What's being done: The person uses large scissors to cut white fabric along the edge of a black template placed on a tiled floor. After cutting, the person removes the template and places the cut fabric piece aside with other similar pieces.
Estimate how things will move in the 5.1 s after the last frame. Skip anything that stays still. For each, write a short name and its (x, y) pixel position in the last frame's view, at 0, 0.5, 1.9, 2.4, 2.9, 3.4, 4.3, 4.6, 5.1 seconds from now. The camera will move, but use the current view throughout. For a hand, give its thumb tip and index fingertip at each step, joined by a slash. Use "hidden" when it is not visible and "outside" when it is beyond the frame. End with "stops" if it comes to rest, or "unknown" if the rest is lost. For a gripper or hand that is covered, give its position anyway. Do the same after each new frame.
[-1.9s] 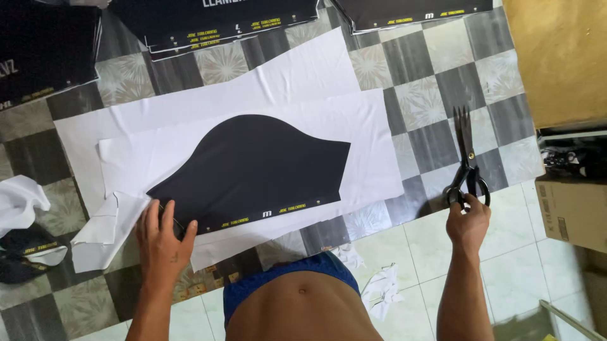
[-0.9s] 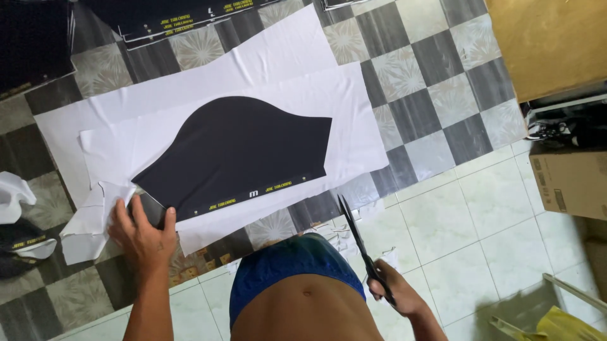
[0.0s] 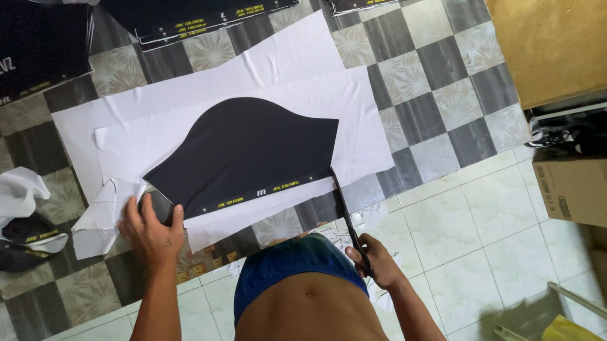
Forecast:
large black scissors: (350, 225) (349, 225) (318, 216) (320, 209) (322, 197) (324, 187) (331, 167) (337, 160) (385, 129)
left hand: (179, 207)/(148, 196) (178, 207)/(148, 196) (194, 220)/(162, 197) (194, 219)/(162, 196) (194, 218)/(162, 196) (194, 217)/(162, 195) (193, 214)/(161, 193) (193, 216)/(161, 195) (217, 209)/(186, 203)
right hand: (345, 248)/(359, 253) (343, 247)/(357, 253) (305, 232)/(313, 247) (306, 224)/(312, 235) (307, 214)/(318, 228) (311, 200)/(318, 219) (320, 176)/(326, 194) (332, 171)/(336, 188) (400, 146)/(416, 151)

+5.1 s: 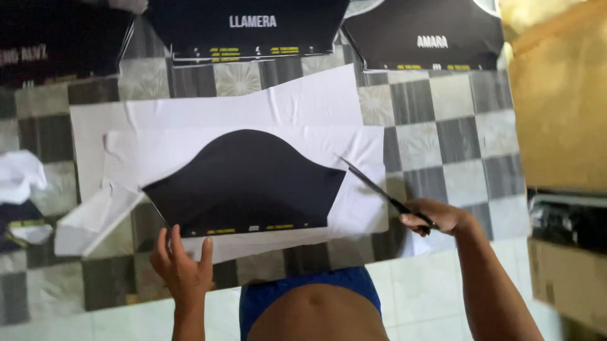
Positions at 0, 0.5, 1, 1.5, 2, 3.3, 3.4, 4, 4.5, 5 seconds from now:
large black scissors: (390, 198) (394, 185) (391, 180) (389, 180) (381, 184) (358, 188) (355, 188) (342, 190) (333, 186) (329, 173)
left hand: (207, 241)/(177, 228) (292, 247)/(255, 245) (304, 248)/(268, 248) (307, 246)/(269, 244) (310, 245)/(273, 238) (306, 243)/(274, 228) (304, 242)/(272, 228) (300, 245)/(268, 230) stops
right hand: (401, 220)/(415, 226) (412, 203)/(422, 201) (406, 197)/(420, 193) (405, 200)/(418, 193) (393, 202)/(406, 199) (364, 208)/(380, 208) (360, 208)/(376, 207) (345, 209)/(362, 211) (332, 200)/(348, 204) (331, 189)/(346, 190)

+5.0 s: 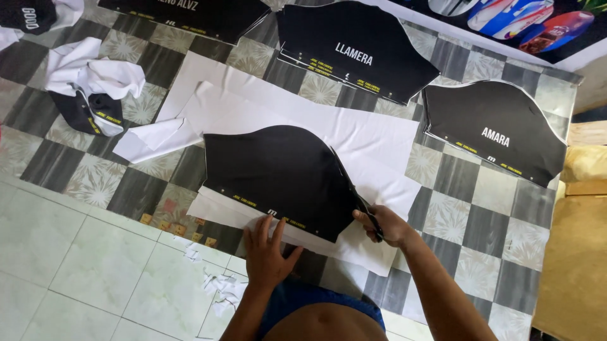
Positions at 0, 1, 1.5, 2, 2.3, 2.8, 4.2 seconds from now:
large black scissors: (358, 199) (361, 181) (357, 168) (354, 158) (352, 152) (347, 146) (335, 125)
left hand: (301, 246)/(283, 219) (231, 203)/(203, 204) (236, 202)/(203, 204) (237, 201)/(201, 202) stops
right hand: (354, 212)/(366, 221) (358, 197)/(371, 203) (358, 185)/(372, 189) (362, 177)/(373, 178) (362, 171)/(373, 171) (361, 164)/(371, 163) (355, 138)/(360, 131)

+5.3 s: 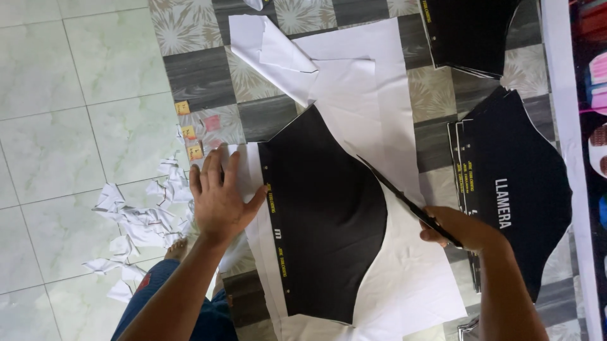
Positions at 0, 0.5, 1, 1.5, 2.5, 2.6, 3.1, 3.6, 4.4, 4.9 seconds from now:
large black scissors: (410, 204) (405, 196) (402, 198) (400, 196) (387, 189) (384, 191) (366, 187) (357, 180) (347, 171) (371, 239)
left hand: (267, 188)/(236, 152) (268, 186)/(243, 153) (253, 187)/(251, 159) (254, 188)/(254, 160) (253, 186)/(253, 160) (253, 186)/(253, 160) (252, 188)/(250, 161) (253, 187)/(249, 161) (253, 187)/(248, 161) (249, 179)/(236, 154)
right hand: (421, 238)/(422, 233) (415, 227)/(426, 224) (410, 227)/(420, 227) (411, 222)/(421, 220) (393, 216)/(404, 214) (388, 218)/(402, 216) (368, 214)/(381, 216) (352, 201)/(366, 207) (341, 189)/(357, 196) (355, 244)/(361, 254)

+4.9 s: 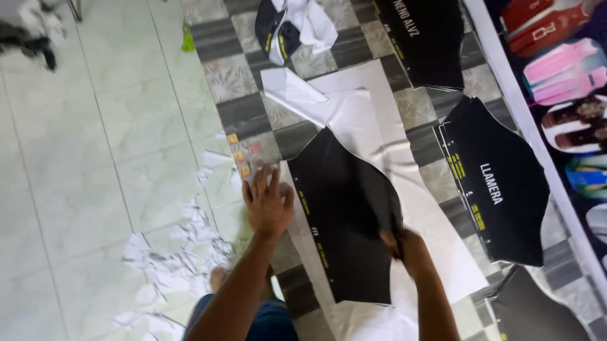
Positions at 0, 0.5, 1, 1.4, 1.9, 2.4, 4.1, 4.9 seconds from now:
large black scissors: (394, 223) outside outside outside outside outside outside outside
black sleeve template: (347, 218) (340, 219) (343, 214) (336, 213) (337, 212) (330, 211) stops
white fabric with folded corner: (403, 284) (403, 284) (403, 284) (403, 284) (403, 284) (403, 284) outside outside
left hand: (289, 188)/(278, 169) (280, 184)/(283, 177) (281, 183)/(273, 180) (268, 168)/(257, 171) (265, 168)/(266, 157) (282, 219)/(294, 209) outside outside
right hand: (380, 234)/(387, 243) outside (336, 323)/(340, 323) (316, 301)/(320, 307) (316, 302)/(318, 308) outside outside outside

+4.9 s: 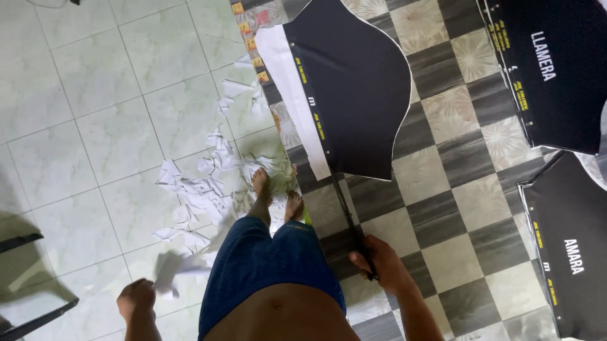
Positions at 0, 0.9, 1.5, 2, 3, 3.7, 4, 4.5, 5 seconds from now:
large black scissors: (352, 227) (344, 221) (340, 211) (338, 201) (332, 181) (326, 160) (324, 147) (321, 135) (316, 125)
left hand: (149, 281)/(150, 278) (323, 176)/(323, 176) (322, 177)/(322, 175) (323, 177)/(323, 176) (322, 178)/(322, 178) (324, 177)/(321, 178) (324, 179)/(322, 179) (322, 178)/(322, 179) (322, 174)/(323, 176)
right hand: (348, 253)/(357, 256) (345, 248)/(348, 253) (336, 235)/(345, 245) (332, 224)/(344, 232) (325, 201)/(338, 211) (319, 179)/(337, 194) (314, 166)/(330, 186) (311, 154)/(328, 171) (307, 140)/(323, 156)

